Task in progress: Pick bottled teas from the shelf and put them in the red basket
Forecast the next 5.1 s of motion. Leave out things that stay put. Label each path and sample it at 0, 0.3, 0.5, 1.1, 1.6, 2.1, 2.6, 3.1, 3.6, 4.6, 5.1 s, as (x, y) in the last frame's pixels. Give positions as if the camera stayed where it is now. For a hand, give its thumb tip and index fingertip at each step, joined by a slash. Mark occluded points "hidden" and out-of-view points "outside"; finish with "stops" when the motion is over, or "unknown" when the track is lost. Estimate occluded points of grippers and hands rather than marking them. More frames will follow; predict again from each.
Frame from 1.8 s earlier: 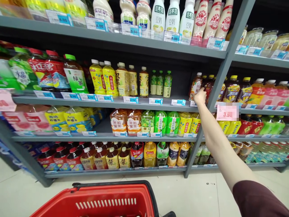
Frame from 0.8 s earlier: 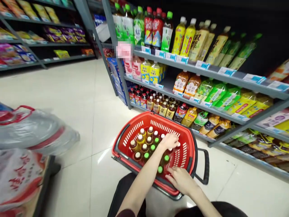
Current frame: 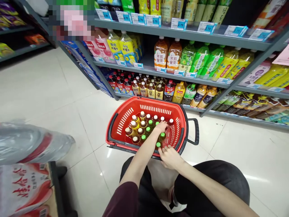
jasmine honey tea bottle with white cap: hidden hidden hidden (167, 122) (174, 119) (167, 120) (167, 119) (167, 120) (168, 118) (173, 117) (172, 119)
left hand: (164, 130)/(167, 128) (164, 133)/(166, 130) (165, 128)/(167, 126) (163, 119)/(163, 118) (168, 109)/(177, 111) (158, 104)/(172, 112) (159, 104)/(171, 111) (161, 104)/(170, 111) (161, 107)/(169, 108) (168, 114)/(169, 101) (174, 124)/(170, 102)
right hand: (161, 161)/(160, 149) (159, 162)/(161, 151) (161, 156)/(165, 152) (167, 134)/(174, 119) (169, 132)/(175, 125) (170, 138)/(173, 121) (174, 136)/(174, 123) (174, 136)/(173, 123) (174, 135)/(175, 123) (172, 133)/(178, 121) (169, 136)/(179, 122)

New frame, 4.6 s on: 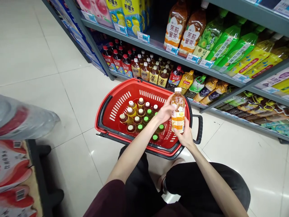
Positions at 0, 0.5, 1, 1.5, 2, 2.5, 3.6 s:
jasmine honey tea bottle with white cap: (178, 111) (177, 113) (177, 112) (178, 110) (181, 111) stops
left hand: (176, 107)/(178, 92) (181, 120)/(179, 92) (181, 119)/(178, 93) (183, 113)/(174, 92) (180, 113)/(178, 91) stops

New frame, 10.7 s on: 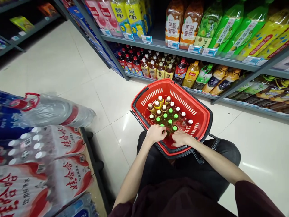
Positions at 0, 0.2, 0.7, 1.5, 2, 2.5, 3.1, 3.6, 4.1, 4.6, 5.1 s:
red shopping basket: (171, 118) (170, 118) (160, 121) (158, 123) (155, 120) stops
jasmine honey tea bottle with white cap: (186, 125) (186, 125) (177, 121) (175, 125) (183, 110) (189, 109) (189, 110) (188, 112) (189, 111) (190, 109) (191, 107)
left hand: (165, 132)/(163, 133) (165, 132)/(163, 134) (165, 140)/(164, 141) (162, 138)/(163, 139) (176, 121)/(177, 105) (170, 117)/(178, 111) (177, 121)/(181, 109) (180, 125)/(176, 120) (179, 125)/(174, 122) (177, 121)/(173, 121) (172, 116)/(181, 112)
right hand: (172, 146)/(176, 142) (175, 146)/(178, 143) (178, 120)/(178, 117) (179, 124)/(179, 121) (192, 109)/(191, 103) (207, 92)/(201, 89) (204, 88)/(193, 93) (200, 89)/(190, 94) (200, 90)/(191, 95) (204, 89)/(194, 93) (207, 88)/(199, 91)

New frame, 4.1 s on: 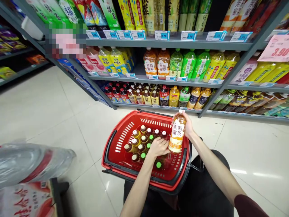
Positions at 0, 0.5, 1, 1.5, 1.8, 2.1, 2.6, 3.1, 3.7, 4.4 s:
jasmine honey tea bottle with white cap: (177, 132) (178, 129) (179, 126) (176, 124) (179, 125) (178, 125) (177, 125) (177, 125) (177, 125) (175, 127)
left hand: (173, 148)/(167, 145) (170, 143)/(166, 144) (164, 139)/(171, 133) (163, 139)/(167, 130) (168, 142)/(171, 131) (168, 142)/(171, 130) (168, 143)/(177, 135) (168, 142)/(178, 136) (168, 143)/(177, 136) (173, 142)/(166, 130)
right hand: (182, 111)/(176, 116) (185, 109)/(179, 114) (188, 108)/(182, 111) (182, 113)/(178, 106) (186, 110)/(178, 111) (186, 109)/(177, 110) (185, 109)/(176, 111) (186, 109)/(176, 112) (185, 108)/(177, 111) (183, 111)/(180, 114)

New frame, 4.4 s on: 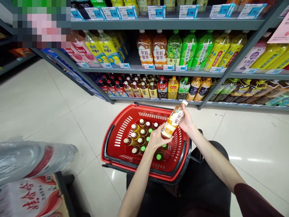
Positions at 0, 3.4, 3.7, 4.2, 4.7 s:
jasmine honey tea bottle with white cap: (174, 121) outside outside stops
right hand: (182, 103)/(179, 107) outside outside outside (161, 131)/(157, 131)

